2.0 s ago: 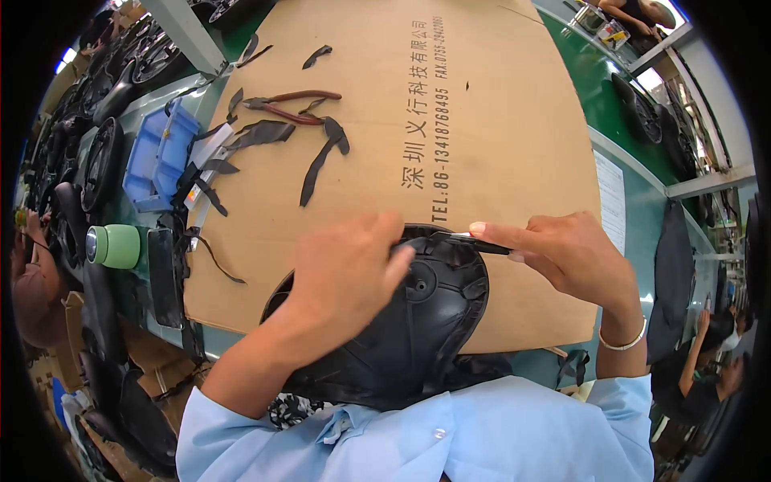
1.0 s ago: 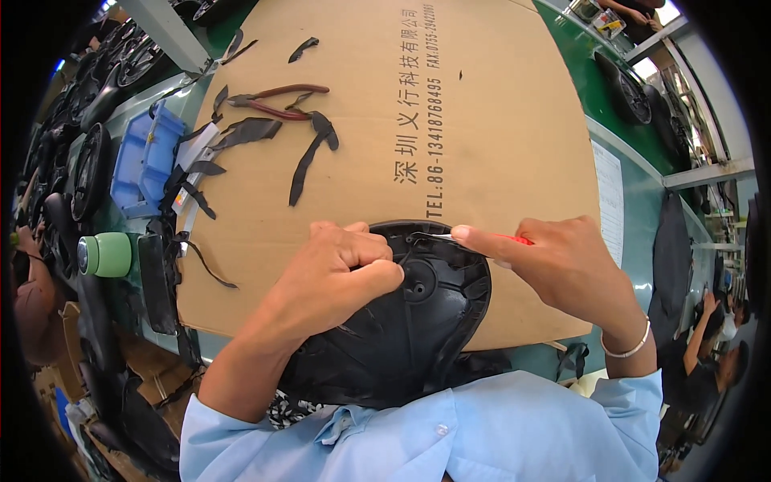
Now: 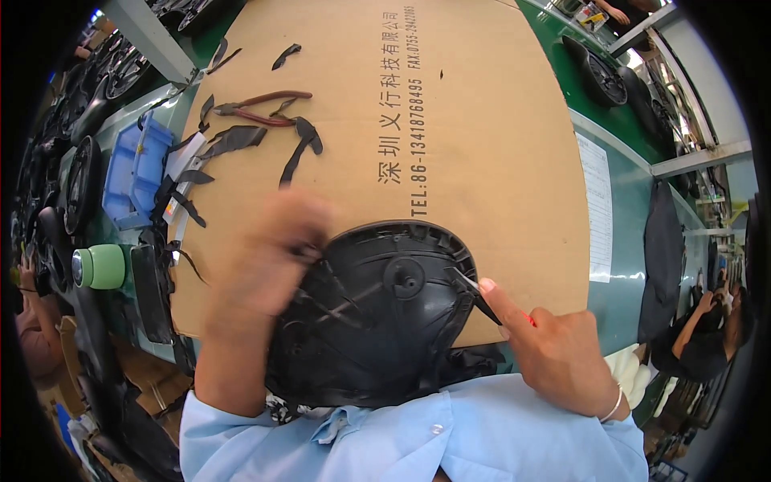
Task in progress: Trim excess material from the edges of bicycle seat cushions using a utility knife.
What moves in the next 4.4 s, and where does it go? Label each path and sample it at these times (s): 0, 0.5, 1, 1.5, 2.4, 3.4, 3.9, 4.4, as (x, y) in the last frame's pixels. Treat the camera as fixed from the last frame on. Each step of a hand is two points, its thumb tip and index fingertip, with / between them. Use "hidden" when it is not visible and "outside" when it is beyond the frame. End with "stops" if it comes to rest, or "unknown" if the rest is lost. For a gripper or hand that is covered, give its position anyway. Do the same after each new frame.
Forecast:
red utility knife: (488, 307) (454, 207) (551, 188) (583, 119) (513, 201) (475, 267) (481, 279) (478, 287)
black bicycle seat: (367, 316) (352, 309) (268, 17) (259, 3) stops
black bicycle seat: (596, 72) (596, 72) (596, 72) (596, 72) (510, 110) (341, 281) (337, 281) (332, 281)
long black trim strip: (307, 259) (234, 239) (230, 240) stops
left hand: (309, 191)/(306, 218) (236, 253)/(218, 234) (229, 47)/(255, 50) (406, 127)/(401, 128) (393, 118)/(408, 124) (439, 259)/(423, 268) (429, 265)/(421, 283) (411, 269)/(407, 290)
right hand: (524, 331)/(489, 282) (443, 248)/(455, 195) (546, 191)/(540, 190) (571, 113)/(575, 115) (492, 216)/(501, 196) (472, 289)/(468, 267) (512, 304)/(480, 265) (511, 312)/(480, 276)

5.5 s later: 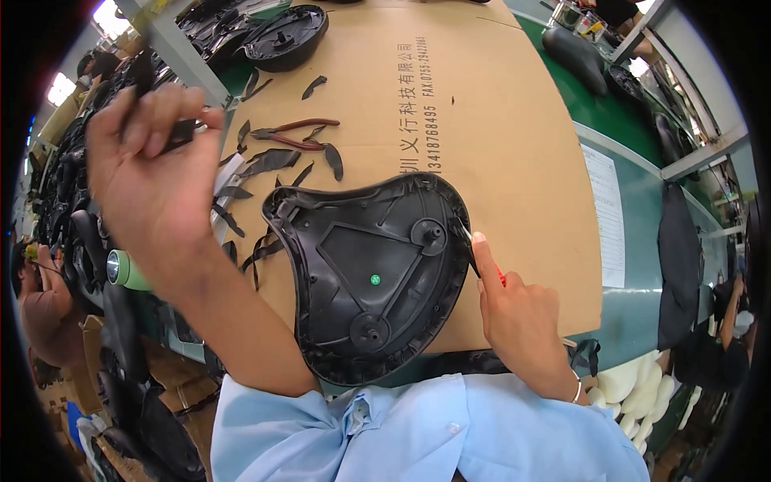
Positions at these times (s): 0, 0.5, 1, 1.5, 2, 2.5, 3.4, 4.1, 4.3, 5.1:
red utility knife: (478, 259) (435, 200) (486, 202) (470, 239) (507, 282) (469, 266) (513, 290) (475, 197) (493, 226) (510, 302)
black bicycle seat: (371, 271) (380, 290) (383, 300) (386, 301) (389, 295) (342, 258) (342, 307) (404, 330) (407, 330) (413, 332)
long black trim strip: (169, 127) (294, 183) stops
short black trim sliver: hidden hidden hidden hidden (360, 126) (377, 152) stops
left hand: (149, 103)/(165, 105) (379, 211)/(356, 209) (439, 221)/(425, 225) (432, 219)/(426, 220) (361, 184)/(349, 176) (302, 269)/(278, 238) (342, 353)/(287, 330) (466, 264)/(445, 242) (471, 266)/(453, 246) (442, 220)/(438, 245)
right hand: (488, 289)/(476, 236) (446, 228)/(452, 173) (482, 230)/(493, 193) (496, 264)/(478, 229) (499, 316)/(503, 282) (487, 287)/(487, 244) (494, 327)/(501, 277) (470, 237)/(465, 200) (484, 246)/(484, 212) (539, 340)/(522, 289)

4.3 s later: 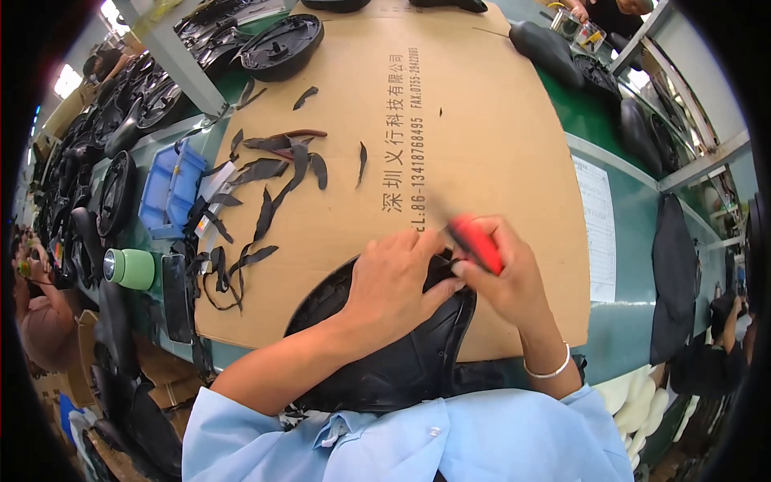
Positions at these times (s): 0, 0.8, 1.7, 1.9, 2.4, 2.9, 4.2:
red utility knife: (470, 239) (487, 316) (509, 229) (588, 222) (540, 202) (592, 119) (567, 90)
black bicycle seat: (385, 340) (388, 338) (413, 314) (384, 166) (263, 9) stops
long black trim strip: hidden (433, 267) (267, 243) stops
left hand: (448, 278)/(430, 258) (415, 232)/(410, 257) (377, 252)/(373, 253) (311, 131)/(322, 151) (429, 159)/(428, 166) (419, 166)/(413, 168) (423, 178)/(417, 178)
right hand: (460, 259)/(461, 225) (517, 355)/(498, 303) (497, 260)/(520, 215) (570, 228)/(579, 209) (540, 206)/(541, 194) (584, 106)/(588, 107) (564, 75)/(568, 79)

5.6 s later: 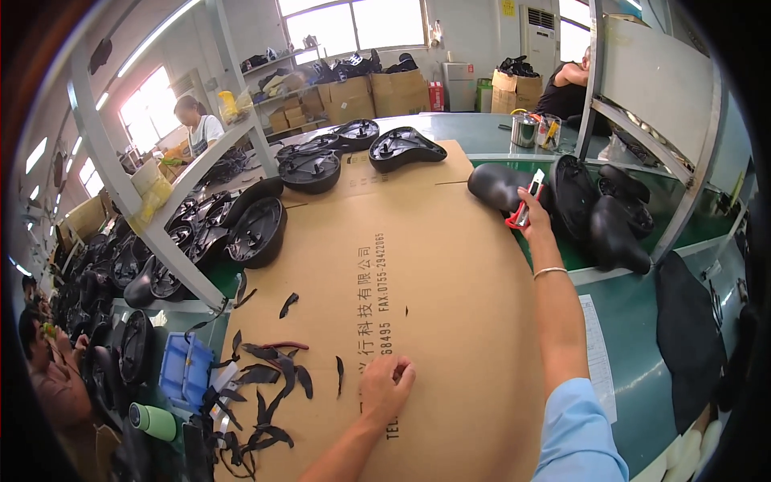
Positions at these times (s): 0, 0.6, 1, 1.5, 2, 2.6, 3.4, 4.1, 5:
red utility knife: (526, 201) (582, 297) (470, 425) (477, 438) (445, 466) (431, 472) (420, 469) (383, 407) (430, 480)
black bicycle seat: (500, 187) (528, 263) (477, 318) (365, 466) outside outside outside (331, 469) (335, 468)
left hand: (411, 368)/(405, 367) (421, 370)/(408, 358) (437, 390)/(403, 355) (307, 413)/(322, 421) (403, 467)/(385, 470) (400, 472)/outside (367, 459)/(365, 475) (360, 396)/(346, 394) (268, 375)/(284, 387)
right hand: (520, 193)/(519, 190) (572, 292)/(570, 278) (442, 441)/(444, 414) (466, 447)/(471, 428) (443, 477)/(437, 454) outside/(424, 468) outside/(422, 460) (417, 431)/(386, 398) outside/(437, 468)

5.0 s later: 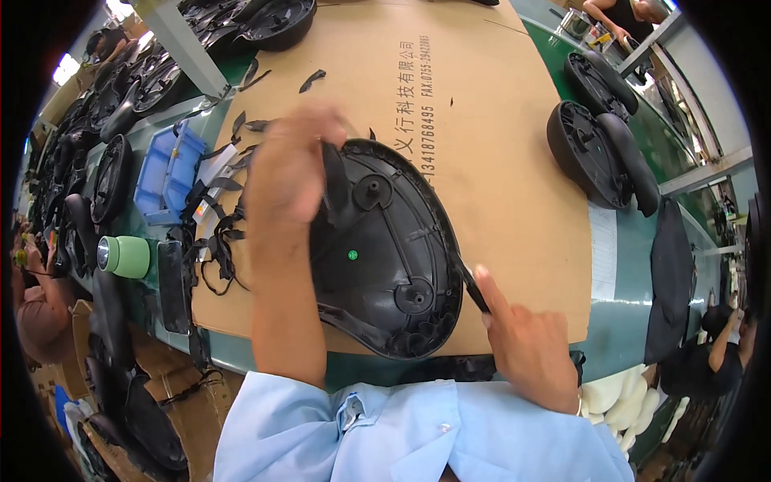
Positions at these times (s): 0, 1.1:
black bicycle seat: (379, 247) (365, 241)
left hand: (317, 99)/(333, 121) (320, 269)/(305, 244)
right hand: (493, 322)/(486, 270) (488, 306)/(474, 261)

